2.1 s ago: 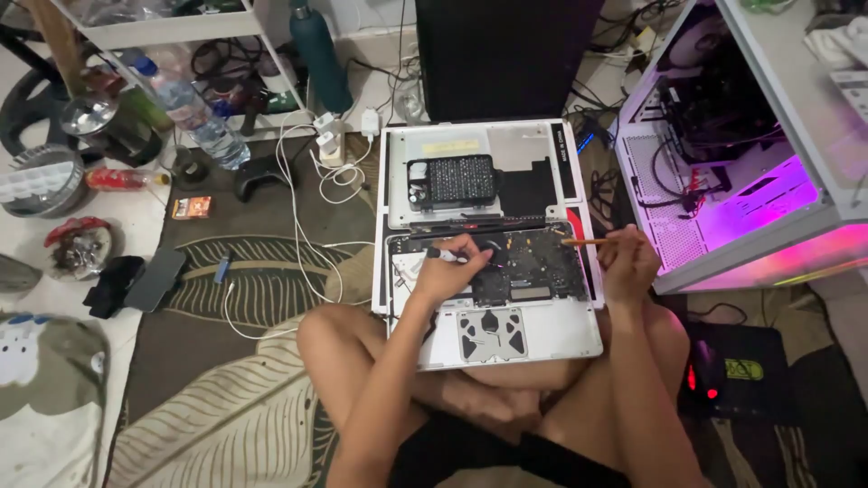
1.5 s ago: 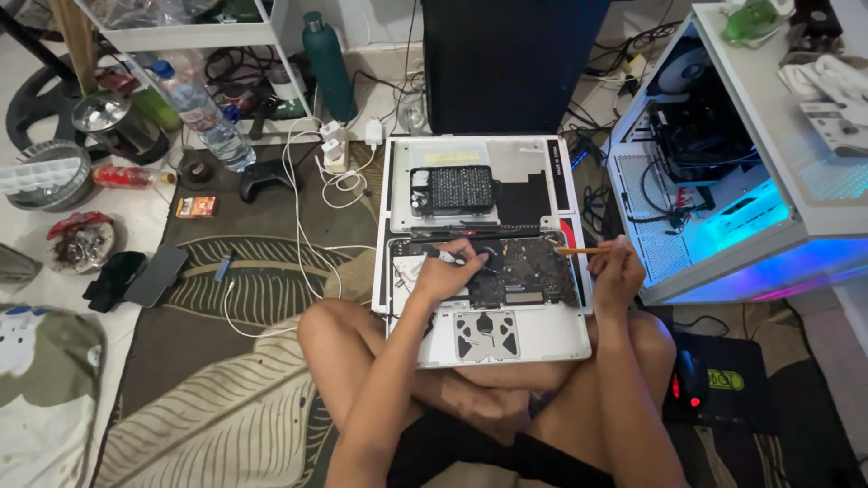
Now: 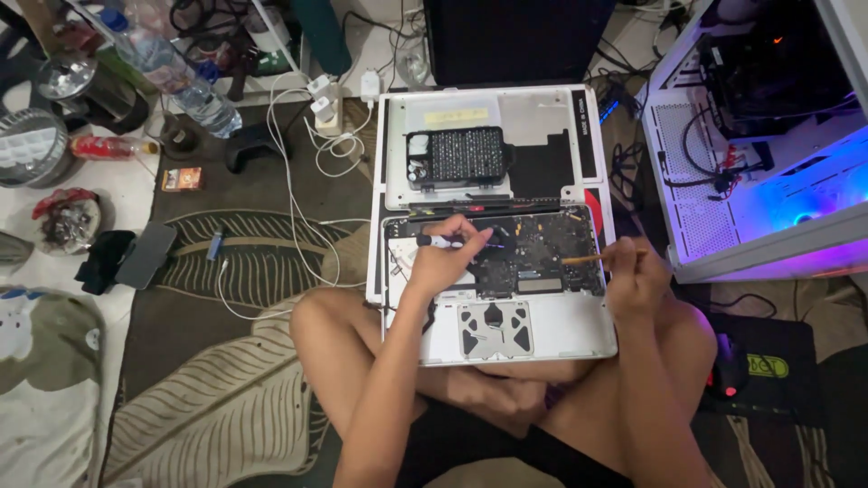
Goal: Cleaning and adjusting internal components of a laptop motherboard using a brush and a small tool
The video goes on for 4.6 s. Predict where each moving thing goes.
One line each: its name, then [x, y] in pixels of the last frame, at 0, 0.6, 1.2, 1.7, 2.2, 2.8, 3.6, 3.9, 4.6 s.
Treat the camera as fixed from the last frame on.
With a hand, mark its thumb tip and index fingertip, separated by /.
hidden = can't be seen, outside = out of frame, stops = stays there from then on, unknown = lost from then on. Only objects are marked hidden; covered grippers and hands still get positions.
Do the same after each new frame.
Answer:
small orange brush: [594, 258] [554, 257] [606, 256] [630, 263] [614, 258] [576, 275] [540, 277] [537, 285] [520, 289]
right hand: [627, 239]/[602, 260] [574, 260]/[557, 265] [640, 237]/[619, 254] [662, 246]/[635, 270] [643, 248]/[625, 269] [598, 258]/[580, 275] [560, 275]/[544, 287] [554, 272]/[541, 287] [533, 269]/[520, 285]

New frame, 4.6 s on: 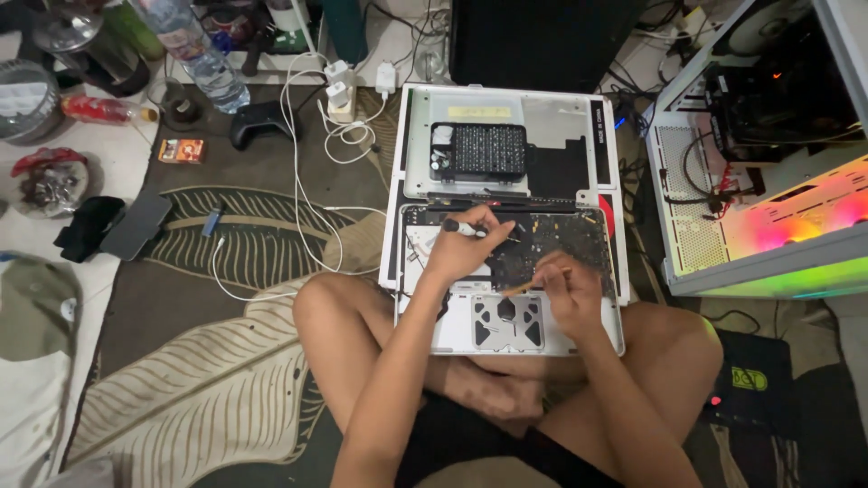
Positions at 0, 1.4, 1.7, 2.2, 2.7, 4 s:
small orange brush: [532, 283] [593, 269] [601, 260] [598, 267] [607, 258] hidden
right hand: [547, 264]/[531, 281] [614, 254]/[595, 269] [623, 250]/[602, 267] [621, 254]/[600, 272] [634, 252]/[608, 268] outside/[845, 335]

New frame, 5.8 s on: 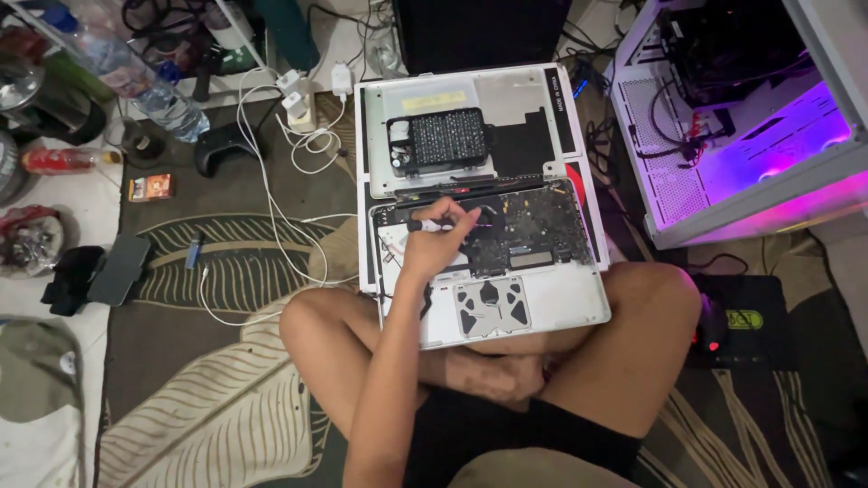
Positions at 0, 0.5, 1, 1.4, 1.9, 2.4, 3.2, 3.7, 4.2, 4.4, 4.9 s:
small orange brush: hidden hidden [559, 211] [541, 205] [534, 215] [526, 207] [549, 200] [575, 194] [588, 192] [593, 190] [590, 207]

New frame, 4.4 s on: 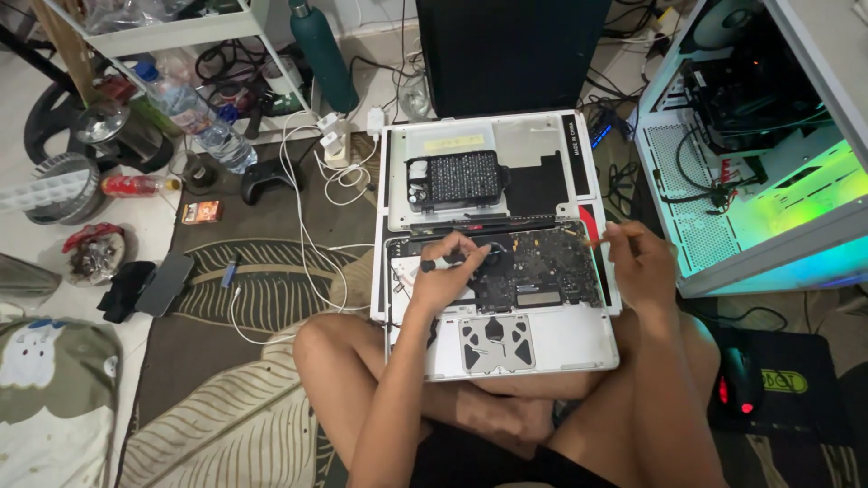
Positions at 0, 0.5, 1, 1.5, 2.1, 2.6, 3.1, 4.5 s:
small orange brush: [608, 237] [605, 254] [613, 263] [615, 271] [617, 275] [625, 264] [632, 264] [618, 264]
right hand: [613, 224]/[606, 242] [605, 235]/[600, 260] [615, 240]/[610, 266] [615, 246]/[613, 271] [616, 253]/[614, 275] [625, 244]/[622, 269] [639, 239]/[631, 259] [620, 245]/[618, 268]

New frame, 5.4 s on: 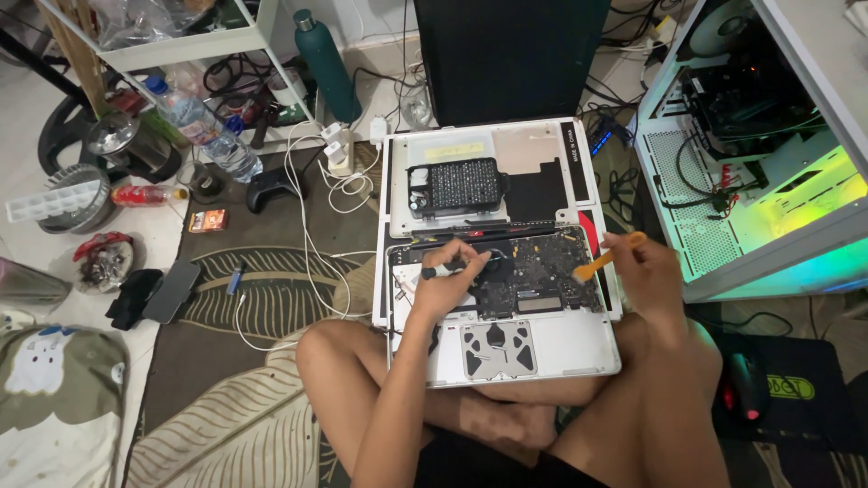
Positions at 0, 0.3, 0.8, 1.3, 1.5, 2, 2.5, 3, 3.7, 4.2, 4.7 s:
small orange brush: [606, 258] [596, 277] [584, 285] [580, 281] [595, 259] [592, 257] [580, 267] [567, 273] [586, 251] [571, 253] [554, 256]
right hand: [607, 240]/[606, 263] [590, 250]/[597, 283] [580, 265]/[585, 292] [572, 261]/[582, 289] [592, 240]/[597, 273] [591, 238]/[591, 271] [583, 245]/[582, 279] [569, 252]/[572, 289] [587, 237]/[582, 255] [572, 242]/[566, 263] [559, 259]/[551, 257]

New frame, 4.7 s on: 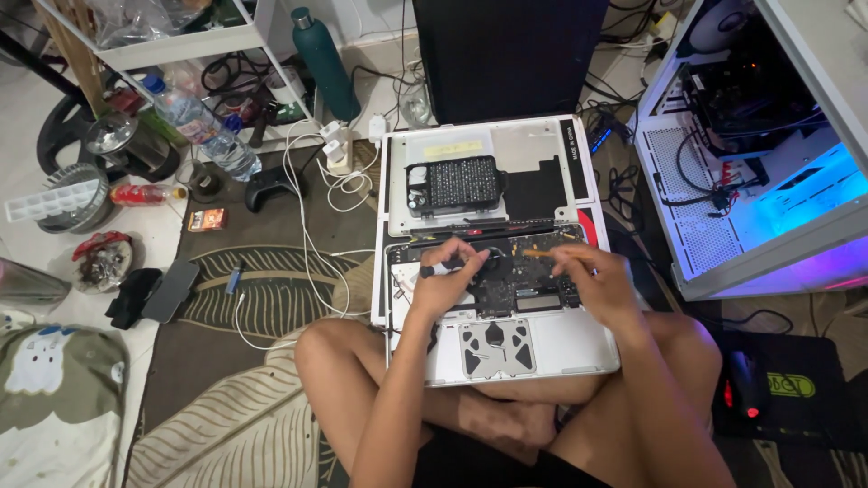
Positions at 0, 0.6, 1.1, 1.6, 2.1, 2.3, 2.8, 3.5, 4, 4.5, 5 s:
small orange brush: [553, 256] [531, 282] [515, 288] [512, 287] [512, 289] [515, 287] [527, 285] [540, 276] [545, 282] stops
right hand: [559, 259]/[551, 257] [528, 284]/[527, 289] [517, 293]/[511, 297] [514, 294]/[508, 296] [513, 296]/[507, 300] [514, 294]/[509, 299] [526, 287]/[528, 300] [542, 270]/[549, 297] [541, 273]/[544, 291] stops

